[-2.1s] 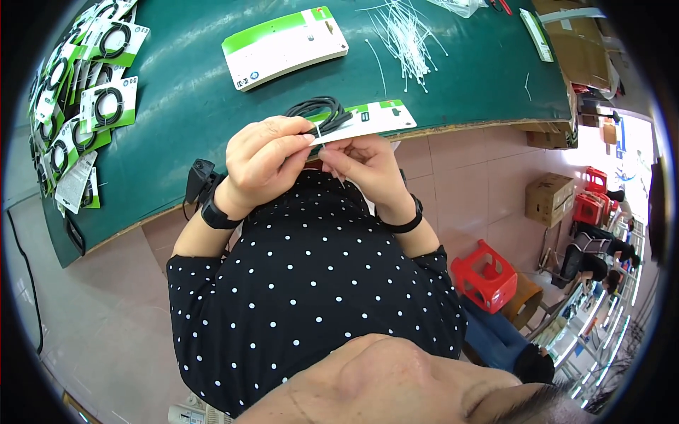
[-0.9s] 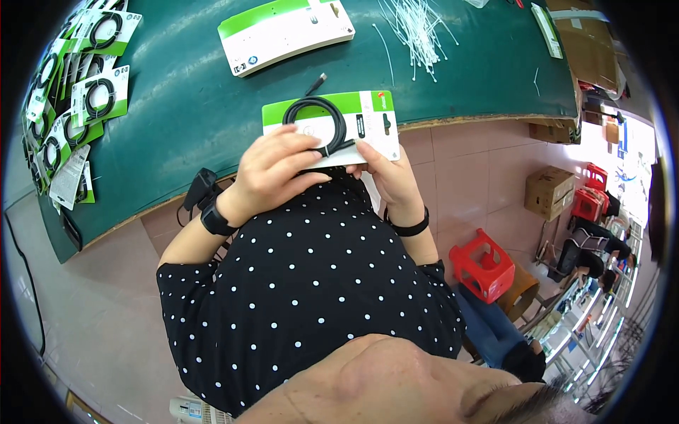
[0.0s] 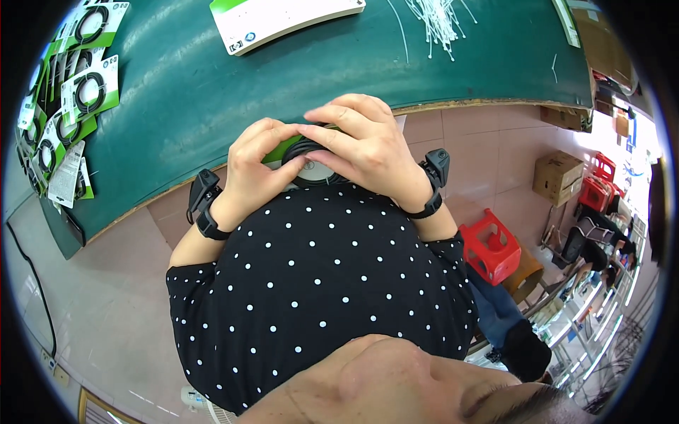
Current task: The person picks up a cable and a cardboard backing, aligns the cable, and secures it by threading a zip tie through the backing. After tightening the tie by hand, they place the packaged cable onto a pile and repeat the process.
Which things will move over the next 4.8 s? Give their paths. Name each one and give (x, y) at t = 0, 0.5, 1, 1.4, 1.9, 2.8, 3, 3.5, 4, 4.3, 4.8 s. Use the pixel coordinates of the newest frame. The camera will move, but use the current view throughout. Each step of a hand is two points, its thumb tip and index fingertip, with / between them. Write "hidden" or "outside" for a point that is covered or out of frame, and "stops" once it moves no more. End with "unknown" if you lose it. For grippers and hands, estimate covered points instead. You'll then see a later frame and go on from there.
green and white cardboard backing: (324, 154) (305, 154) (308, 151) (315, 153) (319, 146) (324, 138) (325, 137) (325, 138) (328, 126) (327, 117) (329, 118)
coiled black USB cable: (310, 157) (310, 166) (309, 168) (315, 171) (321, 164) (327, 155) (328, 154) (321, 151) (319, 140) (309, 132) (308, 134)
left hand: (301, 154)/(303, 128) (305, 163)/(303, 137) (312, 163)/(311, 150) (314, 171)/(313, 154) (316, 164)/(316, 150) (311, 149)/(306, 135) (310, 151)/(306, 138) (303, 146)/(298, 133) (295, 135)/(290, 123) (285, 124)/(279, 113) (280, 121)/(273, 113)
right hand: (324, 149)/(314, 128) (331, 158)/(325, 148) (333, 157)/(326, 150) (337, 166)/(331, 161) (339, 160)/(340, 157) (360, 136)/(352, 128) (362, 137)/(353, 129) (361, 127)/(352, 120) (365, 100)/(366, 87) (408, 46)/(400, 37) (426, 42)/(415, 34)

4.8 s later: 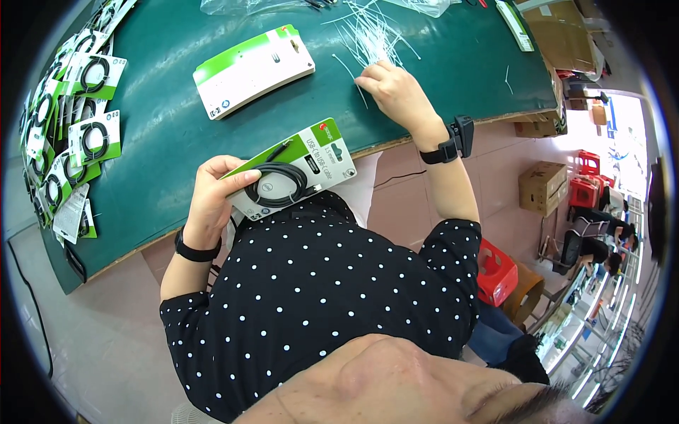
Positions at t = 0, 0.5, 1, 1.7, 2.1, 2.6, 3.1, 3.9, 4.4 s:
green and white cardboard backing: (293, 169) (299, 172) (313, 199) (314, 214) (314, 211) (319, 193) (320, 186) stops
coiled black USB cable: (277, 183) (282, 188) (308, 220) (316, 224) (320, 227) (309, 203) (299, 199) (306, 200) (307, 198)
white zip tie: (353, 78) (337, 81) (297, 162) (304, 169) (307, 170) hidden hidden hidden hidden
left hand: (253, 174)/(248, 167) (261, 181)/(253, 173) (283, 222)/(276, 210) unknown
right hand: (375, 88)/(364, 83) (359, 83)/(357, 82) (328, 155)/(317, 150) (338, 206)/(322, 195) (330, 204)/(317, 199) (309, 184)/(309, 177) (315, 188)/(310, 181) (371, 185)/(316, 168) (355, 179)/(317, 176)

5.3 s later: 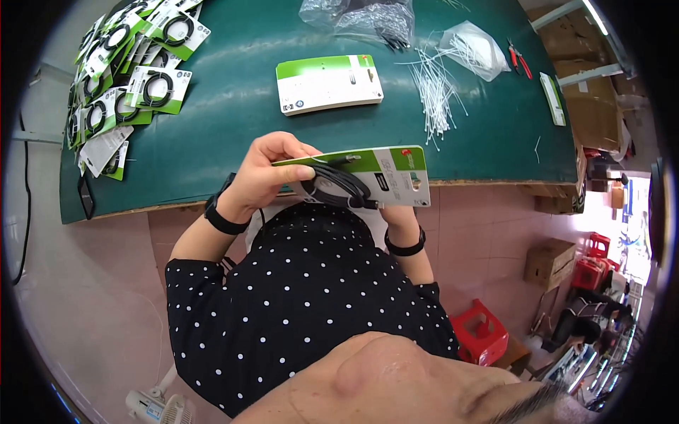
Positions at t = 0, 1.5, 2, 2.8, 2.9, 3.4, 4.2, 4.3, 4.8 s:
green and white cardboard backing: (356, 177) (348, 156) (351, 155) (344, 156) (345, 157) (345, 155) (349, 186) (350, 192) (347, 200)
coiled black USB cable: (335, 185) (355, 174) (355, 170) (356, 176) (357, 177) (356, 176) (339, 191) (343, 197) (342, 203)
white zip tie: hidden (321, 129) (323, 131) (320, 127) (320, 128) (321, 127) (355, 208) (358, 216) (356, 221)
white zip tie: hidden (339, 181) (341, 190) (350, 218) (357, 219) (354, 214) (353, 172) stops
left hand: (307, 176)/(300, 161) (323, 183)/(324, 180) (325, 179)/(323, 176) (323, 182)/(328, 182) (323, 183)/(328, 182) (323, 182)/(327, 181) (328, 171)/(324, 169) (331, 174)/(326, 173) (329, 181)/(325, 181)
right hand: (365, 184)/(363, 163) (343, 189)/(337, 191) (347, 215)/(349, 211) (350, 197)/(347, 194) (350, 193)/(347, 190) (348, 192)/(347, 190) (363, 190)/(362, 183) (364, 187)/(363, 183) (359, 186)/(357, 177)

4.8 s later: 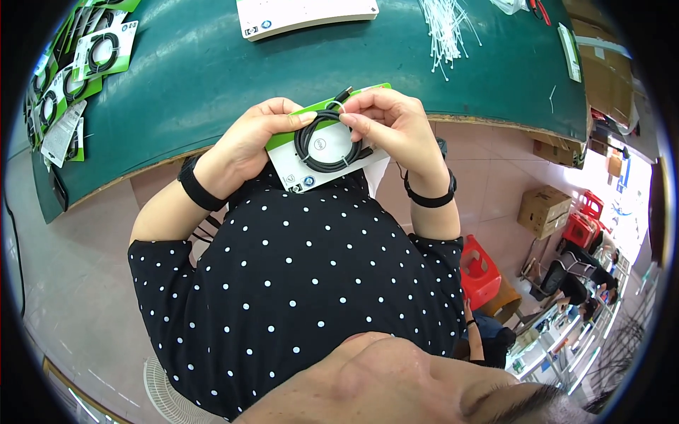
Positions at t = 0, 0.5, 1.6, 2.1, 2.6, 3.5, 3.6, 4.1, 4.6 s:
green and white cardboard backing: (332, 137) (332, 137) (334, 136) (334, 137) (335, 140) (358, 127) (359, 126) (358, 122) (367, 124)
coiled black USB cable: (326, 141) (327, 141) (326, 139) (326, 140) (326, 143) (337, 136) (338, 136) (338, 132) (344, 135)
white zip tie: (345, 162) (345, 161) (348, 158) (348, 159) (349, 164) (355, 164) (355, 164) (355, 161) (364, 163)
left hand: (308, 115)/(304, 115) (309, 115)/(306, 116) (310, 113)/(308, 113) (311, 114)/(309, 114) (312, 117)/(308, 116) (308, 103)/(305, 103) (309, 103)/(305, 103) (306, 101)/(303, 98) (313, 111)/(325, 89)
right hand: (347, 119)/(344, 108) (347, 122)/(349, 114) (343, 121)/(347, 118) (340, 125)/(345, 121) (342, 130)/(345, 123) (398, 104)/(377, 83) (394, 103)/(372, 83) (356, 115)/(355, 90) (396, 89)/(372, 78)

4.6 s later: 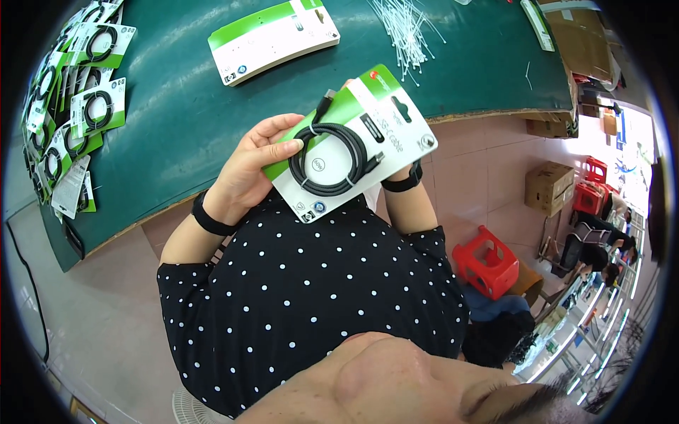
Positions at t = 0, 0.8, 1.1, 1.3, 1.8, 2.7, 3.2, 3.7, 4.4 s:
green and white cardboard backing: (349, 144) (300, 118) (300, 120) (301, 119) (301, 117) (301, 112) (307, 103) stops
coiled black USB cable: (328, 159) (300, 130) (302, 131) (302, 130) (300, 129) (306, 117) (309, 108) stops
white zip tie: (350, 181) (330, 137) (324, 124) hidden hidden (334, 104) (359, 96) (359, 89) (359, 81)
white zip tie: (313, 129) (277, 127) (278, 131) (279, 131) (278, 125) (283, 115) hidden hidden hidden
left hand: (296, 143)/(304, 120) (288, 132)/(274, 105) (290, 133)/(278, 110) (289, 132)/(278, 112) (290, 121)/(280, 108) (288, 119)/(294, 116) (288, 143)/(294, 117) (297, 140)/(297, 124) (302, 139)/(304, 124)
right hand: (371, 105)/(348, 99) (314, 114)/(314, 99) (330, 107)/(329, 92) (319, 116)/(312, 102) (309, 119)/(310, 103) (304, 145)/(307, 130) (306, 141)/(307, 125) (335, 134)/(330, 119) (331, 132)/(326, 117)

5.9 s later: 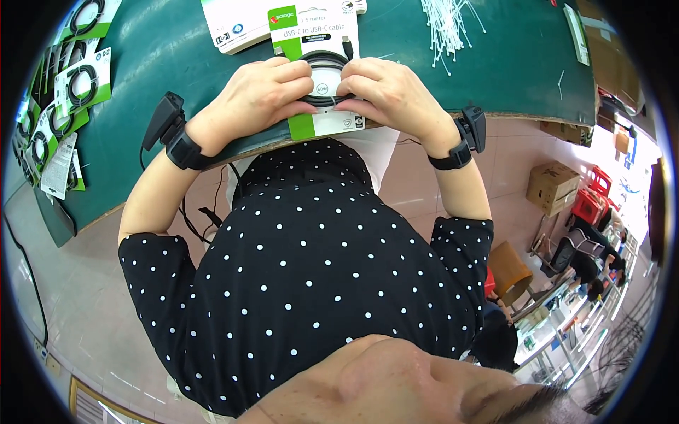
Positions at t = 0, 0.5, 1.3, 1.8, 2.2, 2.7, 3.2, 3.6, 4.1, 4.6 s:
green and white cardboard backing: (317, 68) (320, 67) (320, 68) (322, 73) (324, 85) (330, 89) (324, 82) (340, 101) (339, 100) (322, 84)
coiled black USB cable: (324, 78) (321, 80) (324, 77) (320, 79) (324, 90) (330, 99) (328, 99) (338, 116) (340, 112) (328, 99)
white zip tie: (384, 56) (383, 56) (382, 56) (376, 68) (372, 79) (365, 94) (362, 92) stops
white zip tie: hidden hidden hidden (292, 71) (296, 78) (297, 93) (293, 100) (308, 110) (309, 108) (295, 102)
left hand: (308, 110)/(304, 91) (311, 115)/(318, 99) (309, 113)/(317, 97) (290, 101)/(278, 75) (310, 119)/(312, 96) (321, 132)/(319, 96) (316, 129)/(318, 101) (328, 141)/(328, 112) (327, 133)/(329, 109) (311, 117)/(318, 101)
right hand: (346, 105)/(347, 90) (330, 63)/(330, 48) (352, 103)/(344, 90) (350, 109)/(341, 96) (336, 130)/(336, 111) (347, 145)/(345, 131) (349, 130)/(352, 111) (357, 93)/(357, 78) (356, 94)/(353, 76) (341, 141)/(341, 122)

